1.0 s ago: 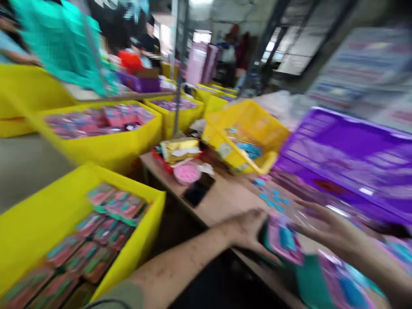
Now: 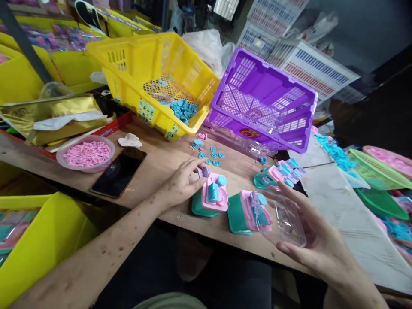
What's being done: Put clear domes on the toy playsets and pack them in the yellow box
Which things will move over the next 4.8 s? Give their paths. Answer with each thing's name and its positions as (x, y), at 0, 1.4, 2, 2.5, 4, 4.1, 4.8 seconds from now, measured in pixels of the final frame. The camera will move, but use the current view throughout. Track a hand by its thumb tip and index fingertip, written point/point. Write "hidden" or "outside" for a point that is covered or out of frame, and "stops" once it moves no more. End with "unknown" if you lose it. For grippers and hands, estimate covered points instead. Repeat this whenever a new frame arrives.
clear plastic dome: (285, 220) (303, 237) (313, 250) (304, 228) (208, 189) (209, 189) (212, 191)
left hand: (206, 179)/(210, 163) (219, 177)/(222, 184) (211, 175)/(224, 180) (213, 178)/(217, 179) (216, 218)/(215, 173) stops
right hand: (272, 240)/(280, 184) (289, 261)/(300, 205) (294, 272)/(309, 213) (283, 248)/(312, 190) (212, 180)/(206, 165) (214, 180)/(207, 165) (218, 181)/(207, 168)

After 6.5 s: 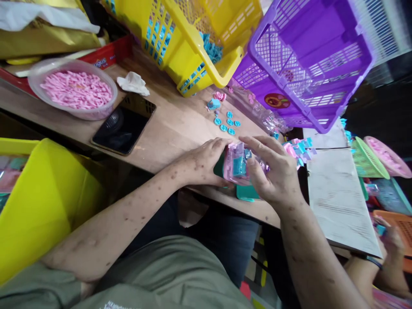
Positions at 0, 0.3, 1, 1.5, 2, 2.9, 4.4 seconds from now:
pink and teal toy playset: (234, 164) (233, 165) (231, 168) (242, 174) (237, 177) (236, 174) (238, 173)
left hand: (231, 188)/(237, 146) (233, 188)/(238, 148) (231, 183)/(239, 150) (239, 150)/(244, 142) (235, 148)/(241, 141) (236, 194)/(238, 154) (238, 198)/(242, 148)
right hand: (247, 159)/(236, 140) (242, 151)/(233, 141) (239, 153)/(235, 149) unknown

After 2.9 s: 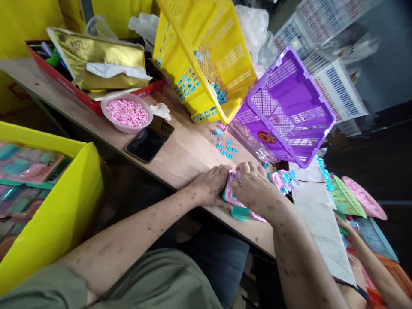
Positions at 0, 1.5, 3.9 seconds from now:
pink and teal toy playset: (232, 190) (234, 189) (204, 158)
clear plastic dome: (237, 185) (239, 186) (209, 151)
pink and teal toy playset: (246, 212) (246, 212) (232, 197)
left hand: (231, 209)/(235, 174) (232, 211)/(238, 169) (223, 211)/(240, 173)
right hand: (236, 181)/(236, 180) (237, 156)/(229, 164) (288, 127)/(289, 128)

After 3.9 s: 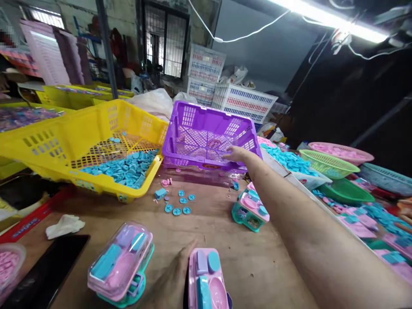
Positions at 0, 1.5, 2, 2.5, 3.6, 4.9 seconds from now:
pink and teal toy playset: (207, 282) (200, 289) (201, 286) (201, 283) outside outside
clear plastic dome: hidden (209, 290) (200, 289) (201, 290) (199, 291) outside
left hand: outside/(200, 233) outside/(197, 241) unknown
right hand: (219, 150)/(222, 149) outside/(188, 249) (196, 283)/(187, 248) (197, 284)/(189, 247) (176, 244)/(179, 253) (199, 294)/(204, 234)

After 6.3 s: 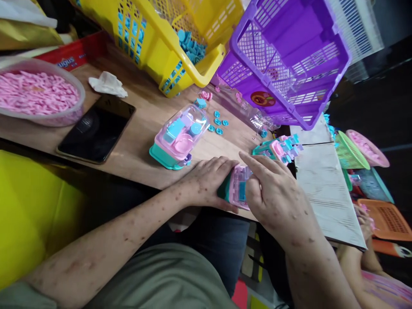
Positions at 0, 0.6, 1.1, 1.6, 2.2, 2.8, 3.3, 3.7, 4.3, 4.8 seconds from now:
pink and teal toy playset: (237, 187) (237, 187) (234, 187) (238, 190) (234, 188) (239, 188) (233, 184) (220, 152) (216, 147) (216, 147)
clear plastic dome: (243, 185) (242, 184) (241, 185) (243, 185) (242, 182) (247, 186) (239, 177) (226, 141) (223, 139) (223, 139)
pink and teal toy playset: (272, 151) (272, 151) (272, 151) (272, 151) (272, 151) (272, 151) (272, 151) (272, 151) (248, 173) (250, 174)
left hand: (239, 214)/(240, 167) (238, 214)/(242, 169) (238, 216)/(242, 171) (237, 175)/(241, 166) (236, 181)/(240, 166) (222, 188)/(242, 167) (235, 199)/(261, 174) (231, 162)/(248, 145) (234, 188)/(255, 155) unknown
right hand: (250, 176)/(238, 153) (248, 177)/(235, 156) (246, 178)/(234, 161) (251, 177)/(237, 161) (249, 179)/(240, 162) (259, 153)/(242, 163) (255, 171)/(236, 158) (272, 145)/(277, 141) (314, 116)/(302, 119) (275, 71)/(283, 76)

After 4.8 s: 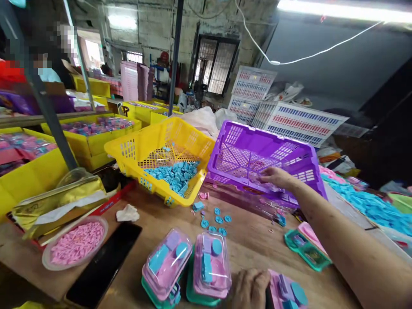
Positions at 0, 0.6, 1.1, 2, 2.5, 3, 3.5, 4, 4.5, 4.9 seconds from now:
pink and teal toy playset: outside outside outside outside outside (248, 295) (245, 273) stops
clear plastic dome: (259, 179) outside outside outside outside (253, 284) (249, 263) stops
pink and teal toy playset: (309, 245) (309, 245) (309, 245) (309, 245) (309, 245) (309, 245) (309, 281) outside outside outside
clear plastic dome: hidden hidden hidden hidden hidden hidden hidden hidden (289, 179) outside
right hand: (250, 173)/(259, 174) (271, 265)/(287, 279) (284, 298)/(268, 277) outside/(264, 277) (295, 308)/(277, 270) (267, 251)/(255, 245) (299, 258)/(299, 255) (282, 179)/(281, 180) (281, 163)/(286, 168) (336, 277)/(317, 279)

